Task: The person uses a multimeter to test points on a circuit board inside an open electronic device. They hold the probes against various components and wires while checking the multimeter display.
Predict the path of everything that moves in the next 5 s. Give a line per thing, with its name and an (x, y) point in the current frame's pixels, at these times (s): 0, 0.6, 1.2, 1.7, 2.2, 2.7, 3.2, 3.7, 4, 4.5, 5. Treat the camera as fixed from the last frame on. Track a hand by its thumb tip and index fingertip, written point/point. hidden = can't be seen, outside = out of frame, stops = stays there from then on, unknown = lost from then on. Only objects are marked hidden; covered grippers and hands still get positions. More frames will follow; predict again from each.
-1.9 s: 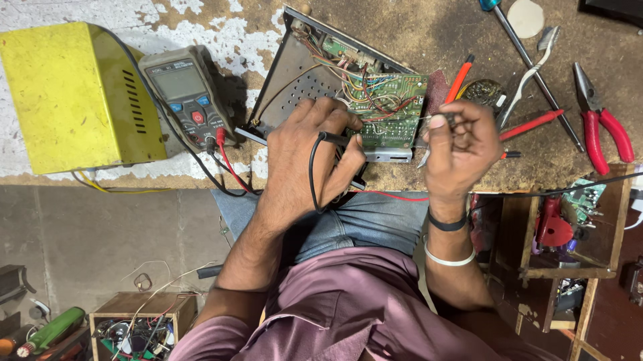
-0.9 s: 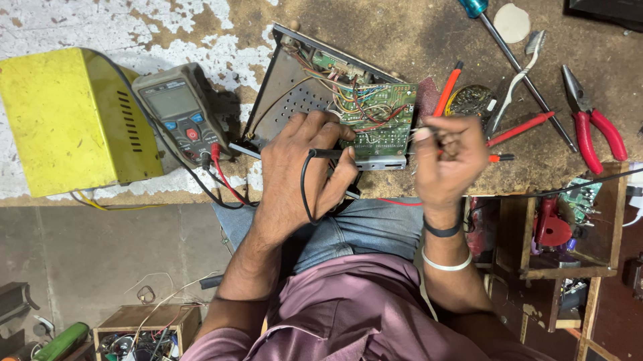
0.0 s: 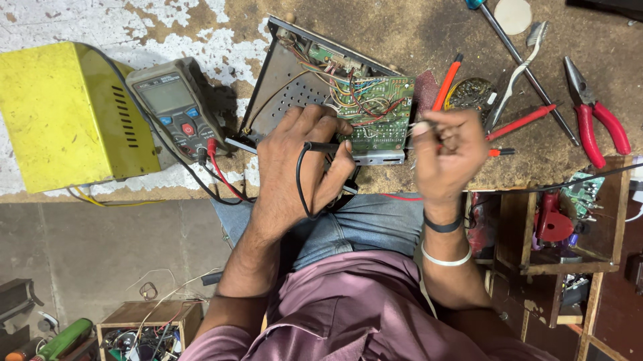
small black transistor: (428, 125) (431, 123) (426, 128) (429, 121) (423, 125) (422, 124) (423, 124) (405, 132) (403, 133) (403, 133) (416, 126)
right hand: (418, 123)/(429, 119) (424, 122)/(434, 119) (426, 124)/(436, 122) (419, 122)/(429, 120) (419, 122)/(429, 120) (415, 123)/(424, 124) (420, 122)/(429, 122) (397, 129)/(408, 127) (396, 131)/(408, 128) (395, 129)/(408, 128) (410, 124)/(421, 126)

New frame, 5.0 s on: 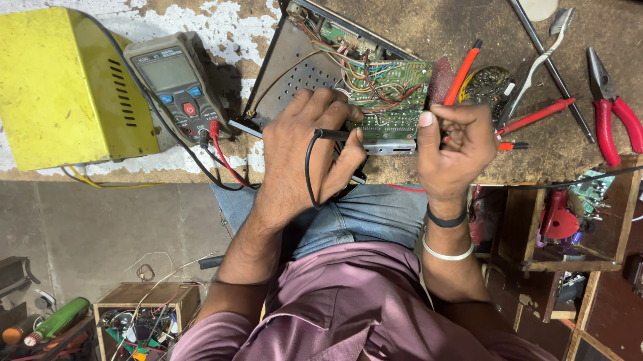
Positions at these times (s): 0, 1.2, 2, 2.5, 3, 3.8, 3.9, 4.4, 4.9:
small black transistor: (432, 115) (444, 111) (450, 102) (451, 99) (450, 99) (444, 91) (445, 90) (445, 92) (449, 97)
right hand: (425, 113)/(436, 116) (441, 111)/(456, 112) (446, 105)/(461, 101) (450, 107)/(461, 96) (444, 105)/(464, 92) (444, 99)/(456, 82) (445, 100)/(456, 81) (448, 102)/(455, 83) (452, 106)/(460, 87)

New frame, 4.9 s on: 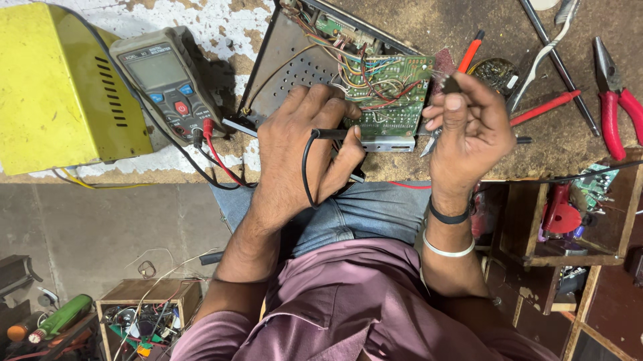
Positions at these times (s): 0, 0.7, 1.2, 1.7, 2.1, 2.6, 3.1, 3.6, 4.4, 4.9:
small black transistor: (451, 86) (452, 114) (444, 118) (430, 141) (407, 141) (405, 144) (407, 145) (409, 145) (417, 142) (408, 144)
right hand: (454, 96)/(463, 75) (463, 108)/(464, 102) (443, 113)/(441, 113) (424, 143)/(446, 129) (401, 140)/(410, 132) (398, 141)/(408, 136) (403, 139)/(413, 135) stops

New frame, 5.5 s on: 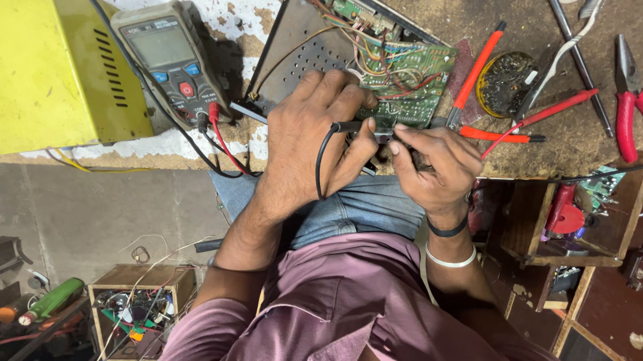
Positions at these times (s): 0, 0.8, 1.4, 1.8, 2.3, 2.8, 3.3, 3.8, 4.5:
small black transistor: (400, 139) (434, 142) (419, 140) (420, 139) (422, 139) (422, 136) (424, 135) (427, 138) (431, 139)
right hand: (396, 140)/(405, 130) (422, 136)/(443, 129) (411, 136)/(423, 131) (412, 135)/(423, 130) (414, 135)/(423, 130) (414, 133)/(424, 128) (417, 132)/(427, 127) (423, 134)/(433, 128) (425, 132)/(432, 127)

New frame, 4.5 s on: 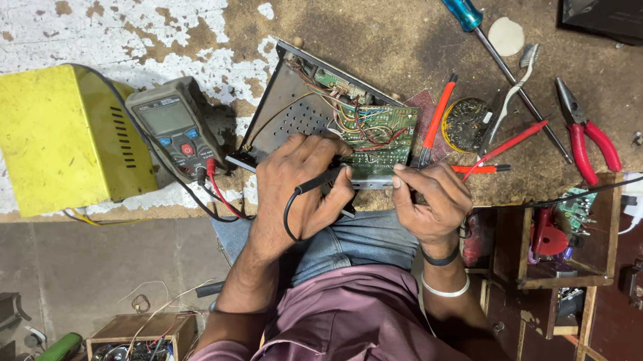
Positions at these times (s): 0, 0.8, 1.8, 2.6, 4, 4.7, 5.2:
small black transistor: (402, 178) (394, 185) (398, 189) (401, 183) (412, 177) (419, 175) (417, 177)
right hand: (396, 172)/(401, 167) (388, 180)/(396, 173) (391, 182)/(397, 176) (391, 176)/(401, 171) (403, 173)/(408, 166) (413, 169)/(417, 165) (410, 170)/(415, 166)

